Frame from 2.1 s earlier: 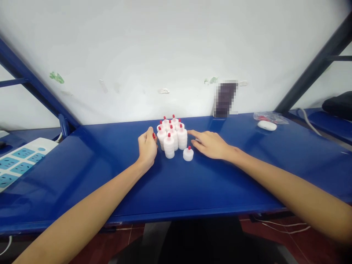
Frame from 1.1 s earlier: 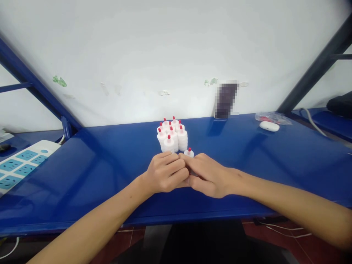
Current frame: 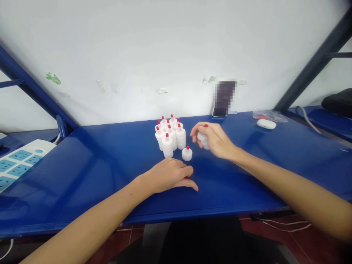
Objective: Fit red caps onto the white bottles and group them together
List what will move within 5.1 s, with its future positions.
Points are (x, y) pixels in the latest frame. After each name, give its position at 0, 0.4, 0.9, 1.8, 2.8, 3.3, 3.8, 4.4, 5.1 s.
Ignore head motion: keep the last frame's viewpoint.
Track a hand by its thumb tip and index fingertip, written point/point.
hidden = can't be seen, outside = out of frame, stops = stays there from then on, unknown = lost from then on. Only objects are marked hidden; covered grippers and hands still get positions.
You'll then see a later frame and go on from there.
white cap with red tip: (202, 136) (199, 134) (190, 143) (186, 150) hidden hidden (187, 149) stops
left hand: (201, 192)/(185, 179) (198, 185)/(192, 178) (194, 178)/(197, 179) (193, 174)/(200, 174) (191, 169)/(195, 173) (193, 172)/(198, 172) (190, 163)/(194, 161) (198, 179)/(202, 177) (201, 182)/(202, 179)
right hand: (197, 128)/(193, 137) (197, 134)/(194, 133) (189, 144)/(188, 145) (191, 146)/(190, 146) (193, 171)/(174, 153) (194, 172)/(173, 152) (198, 156)/(184, 147) (203, 137)/(197, 143) (198, 125)/(200, 135)

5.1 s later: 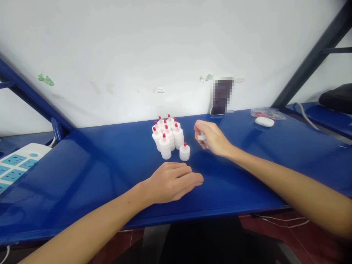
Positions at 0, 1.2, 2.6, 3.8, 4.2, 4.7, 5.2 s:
white cap with red tip: (201, 137) (203, 129) (185, 144) (183, 147) stops
white cap with red tip: hidden hidden hidden hidden (186, 172) (180, 172) (191, 141)
left hand: (199, 184)/(201, 180) (199, 184)/(201, 180) (198, 182)/(203, 180) (193, 170)/(193, 171) (181, 167)/(178, 168) (181, 164)/(179, 169) (191, 175)/(182, 185)
right hand: (196, 124)/(197, 135) (207, 116)/(195, 123) (183, 145)/(182, 144) (194, 171)/(182, 160) (190, 174)/(173, 164) (181, 172)/(169, 158) (191, 142)/(185, 131)

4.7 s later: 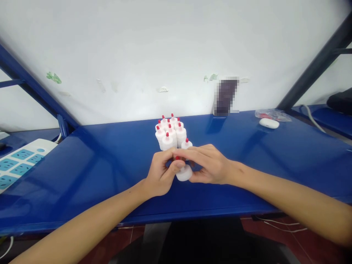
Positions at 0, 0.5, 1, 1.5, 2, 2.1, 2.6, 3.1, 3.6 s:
white cap with red tip: (187, 156) (187, 156) (187, 156) (187, 156) (185, 151) (184, 151) (181, 153) (181, 153) (186, 165)
white cap with red tip: (187, 151) (187, 151) (187, 151) (187, 151) (185, 148) (182, 148) (181, 149) (181, 149) (187, 160)
white cap with red tip: (187, 144) (187, 144) (187, 144) (187, 144) (185, 145) (182, 144) (180, 144) (180, 144) (188, 156)
white cap with red tip: (183, 171) (194, 141) (187, 133) (187, 142) (186, 140) (183, 139) (180, 139) (180, 139) (189, 152)
left hand: (184, 163)/(182, 168) (193, 174)/(184, 183) (201, 186)/(189, 190) (201, 185)/(189, 190) (198, 173)/(204, 160) (194, 167)/(199, 154) (195, 177)/(195, 180) (198, 182)/(181, 188) (191, 175)/(171, 182)
right hand: (184, 171)/(173, 156) (194, 142)/(189, 130) (194, 141)/(184, 135) (189, 149)/(189, 141) (195, 134)/(203, 137) (194, 135)/(200, 139) (196, 134)/(204, 136) (183, 143)/(180, 137) (190, 151)/(192, 150)

